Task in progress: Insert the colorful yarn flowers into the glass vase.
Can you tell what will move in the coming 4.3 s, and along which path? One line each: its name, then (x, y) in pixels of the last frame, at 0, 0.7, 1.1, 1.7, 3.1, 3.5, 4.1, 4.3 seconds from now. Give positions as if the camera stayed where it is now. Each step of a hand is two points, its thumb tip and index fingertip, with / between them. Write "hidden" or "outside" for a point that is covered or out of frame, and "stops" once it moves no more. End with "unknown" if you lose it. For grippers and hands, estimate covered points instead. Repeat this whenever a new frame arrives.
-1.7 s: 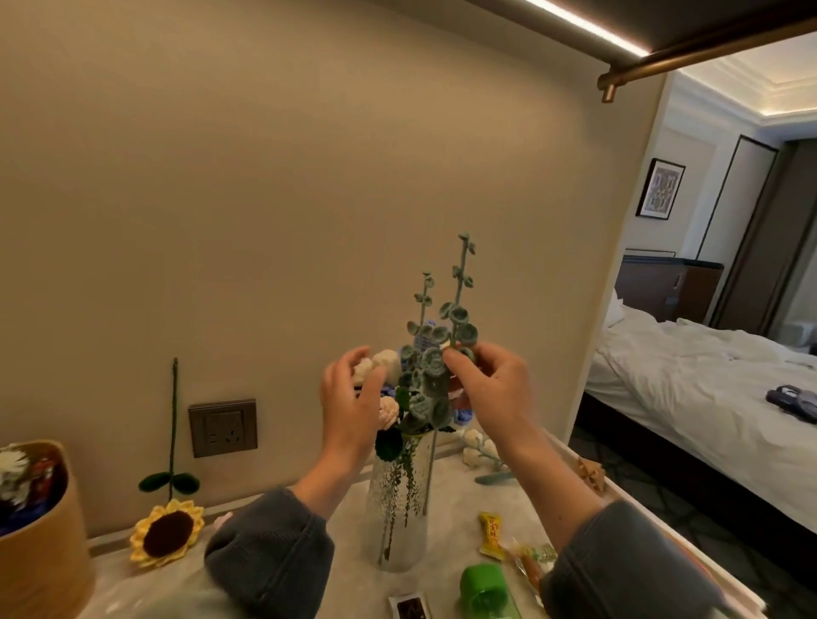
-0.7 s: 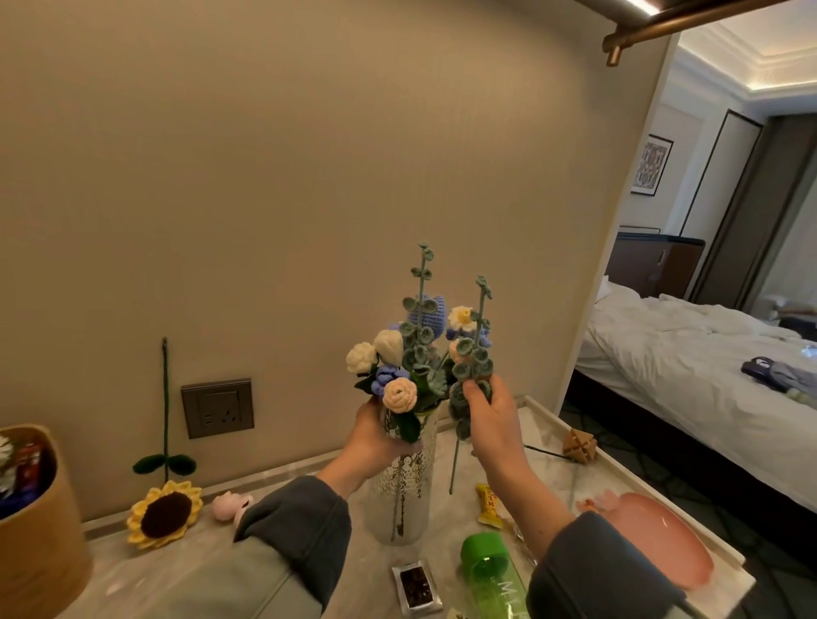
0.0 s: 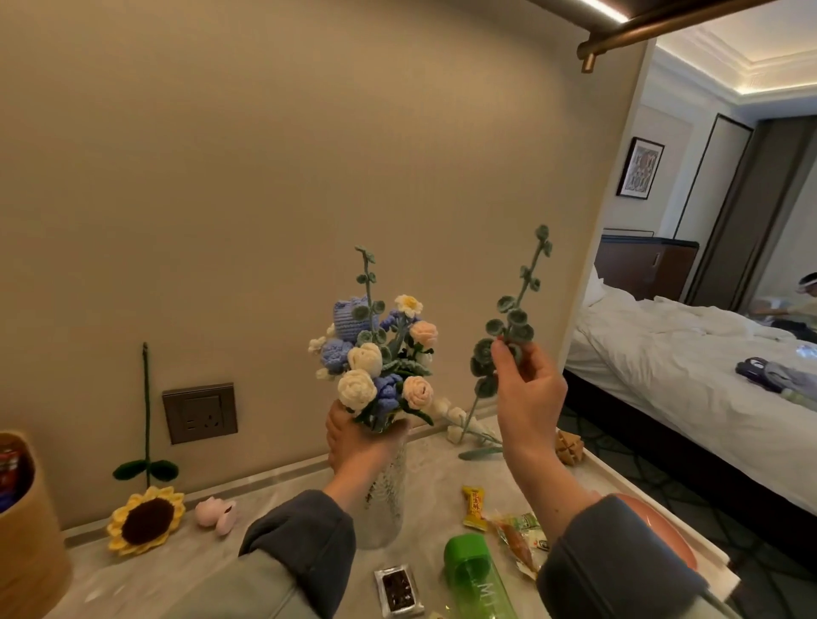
green yarn eucalyptus sprig: (508, 329) (484, 307) (467, 351) (454, 363) stops
yarn sunflower: (146, 519) (146, 519) (146, 519) (146, 519) (146, 519) (152, 511) (168, 524) (190, 592)
left hand: (410, 417)/(360, 392) (393, 388)/(367, 367) (394, 390)/(365, 366) (391, 414)/(346, 388) (128, 483)/(122, 453) (152, 473)/(149, 455) (161, 445)/(158, 438) (202, 489)/(196, 483)
right hand: (495, 340)/(499, 337) (467, 316)/(470, 317) (438, 364)/(441, 370) (424, 406)/(446, 395) (186, 449)/(173, 439) (177, 473)/(160, 463) (182, 446)/(171, 440) (235, 469)/(225, 466)

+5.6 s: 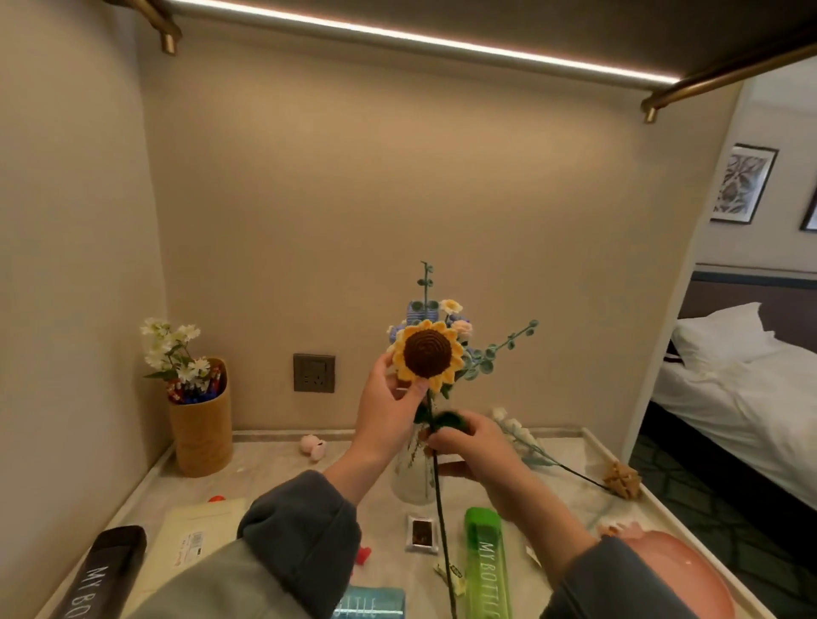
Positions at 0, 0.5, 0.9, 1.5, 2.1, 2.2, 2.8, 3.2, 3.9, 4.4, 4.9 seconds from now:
yarn sunflower: (428, 354) (497, 207) (495, 187) (470, 217) (454, 286) (453, 286) (452, 286) (457, 308) (451, 310) stops
left hand: (426, 376)/(407, 350) (441, 280)/(436, 262) (435, 343)/(445, 329) (434, 350)/(443, 349) (432, 337)/(438, 308) (431, 331)/(436, 291) (434, 317)/(438, 275) (430, 323)/(437, 283) (509, 305)/(514, 284) (578, 405)/(583, 384) (552, 467)/(537, 462)
right hand: (426, 437)/(423, 423) (468, 264)/(470, 258) (472, 234)/(475, 231) (458, 260)/(458, 258) (454, 325)/(456, 332) (454, 326)/(460, 334) (458, 284)/(464, 270) (470, 310)/(472, 301) (551, 283)/(549, 263) (614, 398)/(605, 386) (570, 472)/(559, 455)

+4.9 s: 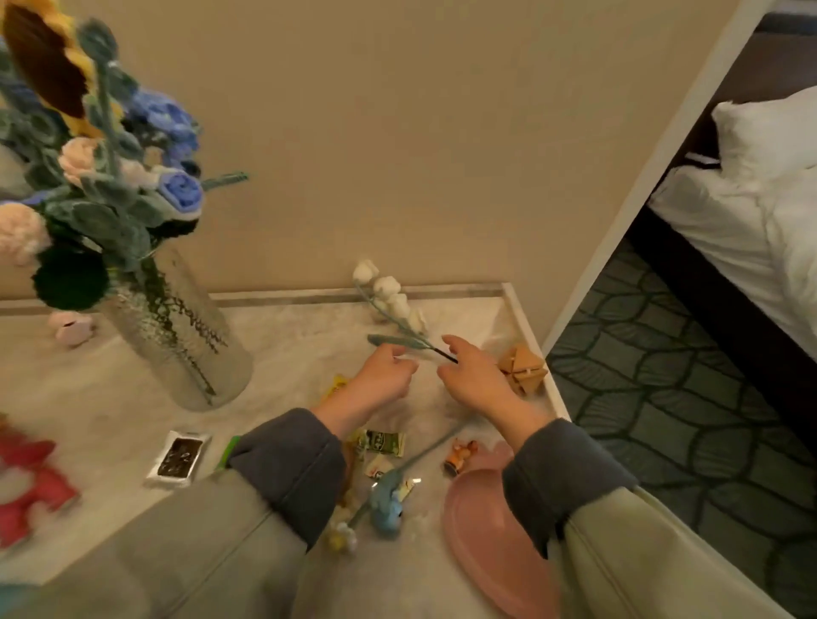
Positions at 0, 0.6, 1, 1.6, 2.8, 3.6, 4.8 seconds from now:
white yarn lily of the valley: (391, 299) (384, 219) (307, 260) (317, 325) outside outside outside
white yarn daisy: (341, 537) (341, 537) (341, 537) (349, 517) outside hidden outside
left hand: (411, 362)/(403, 348) (405, 279)/(389, 272) (331, 333)/(350, 327) (310, 410)/(324, 418) outside outside outside
right hand: (442, 366)/(442, 336) (418, 318)/(411, 297) (383, 397)/(372, 412) (393, 461)/(371, 449) outside outside (2, 230)/(20, 221)

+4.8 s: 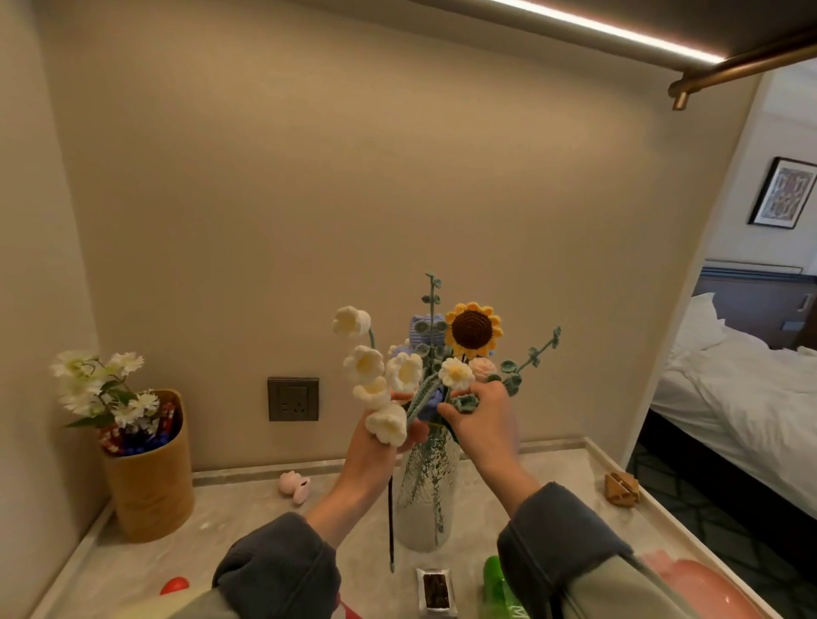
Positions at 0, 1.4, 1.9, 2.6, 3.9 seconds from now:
white yarn lily of the valley: (377, 376) (437, 438) (370, 368) (303, 283) (316, 307)
left hand: (418, 412)/(419, 402) (445, 493)/(463, 493) (395, 436)/(395, 424) (357, 325)/(358, 330) (390, 334)/(396, 329)
right hand: (437, 400)/(454, 395) (438, 480)/(442, 479) (380, 403)/(384, 396) (401, 382)/(392, 365) (426, 387)/(408, 350)

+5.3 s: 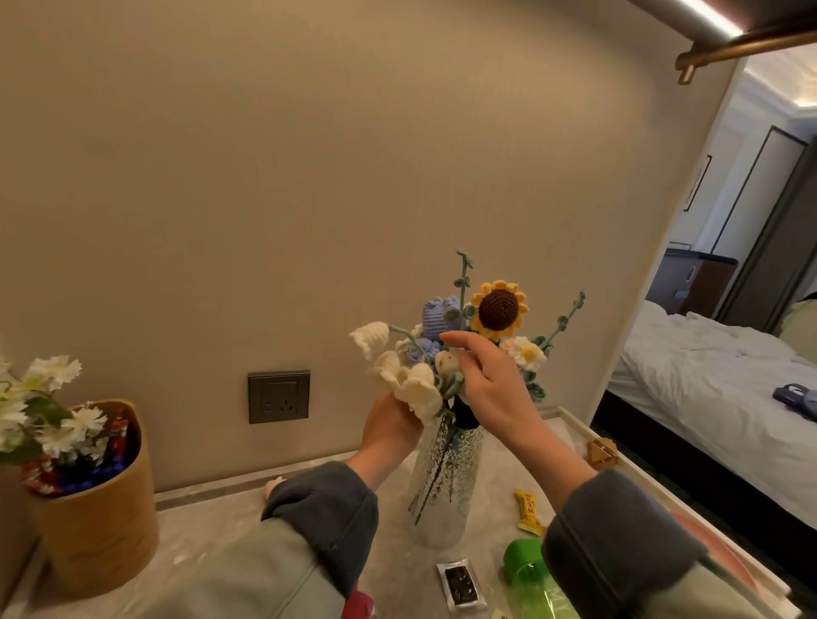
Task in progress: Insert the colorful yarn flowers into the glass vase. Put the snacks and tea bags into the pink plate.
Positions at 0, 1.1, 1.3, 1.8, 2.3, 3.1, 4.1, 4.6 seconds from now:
glass vase with yarn bouquet: (444, 482) (460, 482) (464, 484) (555, 444) (601, 411) (597, 412) (598, 401) (598, 401)
white yarn lily of the valley: (398, 368) (585, 325) stops
left hand: (420, 400)/(420, 394) (441, 448)/(446, 432) (434, 462)/(456, 437) (524, 416)/(524, 394) (581, 383)/(593, 370) (584, 386)/(593, 378) (609, 404)/(596, 402) (613, 480)/(611, 474)
right hand: (460, 347)/(439, 331) (454, 462)/(462, 421) (453, 461)/(462, 415) (548, 423)/(565, 386) (596, 397)/(602, 367) (601, 397)/(596, 370) (621, 403)/(626, 381) (638, 483)/(629, 463)

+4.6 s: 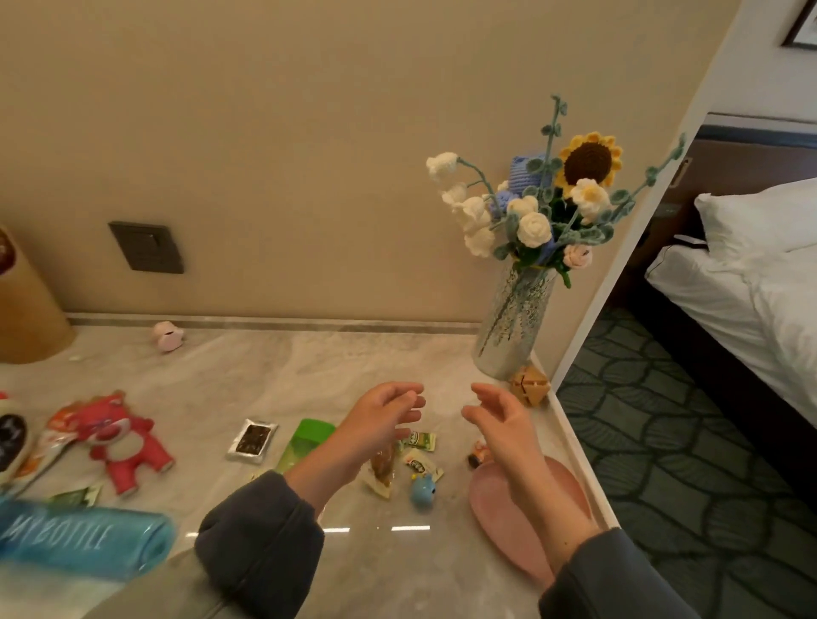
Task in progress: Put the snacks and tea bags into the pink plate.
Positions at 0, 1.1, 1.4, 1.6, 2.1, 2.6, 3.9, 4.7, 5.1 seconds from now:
brown snack in clear wrapper: (380, 470) (391, 444) (392, 450) (400, 437) (512, 482) (522, 495) (503, 506) (503, 506) hidden
green wrapped candy: (419, 440) (421, 439) (417, 436) (426, 421) (536, 462) (538, 501) hidden (535, 508) hidden
yellow wrapped candy: (373, 405) (373, 405) (373, 405) (373, 405) (373, 405) (373, 405) (377, 392) (491, 454) (545, 533)
white and green wrapped candy: (420, 466) (420, 466) (420, 466) (420, 466) (420, 466) (420, 466) (416, 448) (521, 452) (545, 490)
left hand: (412, 391)/(425, 387) (399, 460)/(380, 418) (401, 455)/(380, 423) (417, 441)/(395, 407) (524, 493)/(515, 443) (522, 498)/(520, 446) (386, 421)/(389, 385) (495, 474)/(483, 437) (549, 556)/(545, 518)
right hand: (463, 408)/(469, 384) (420, 444)/(414, 418) (424, 437)/(424, 425) (430, 425)/(432, 417) (547, 463)/(546, 457) (550, 470)/(546, 460) (413, 454)/(415, 437) (518, 456)/(520, 434) (561, 511)/(560, 496)

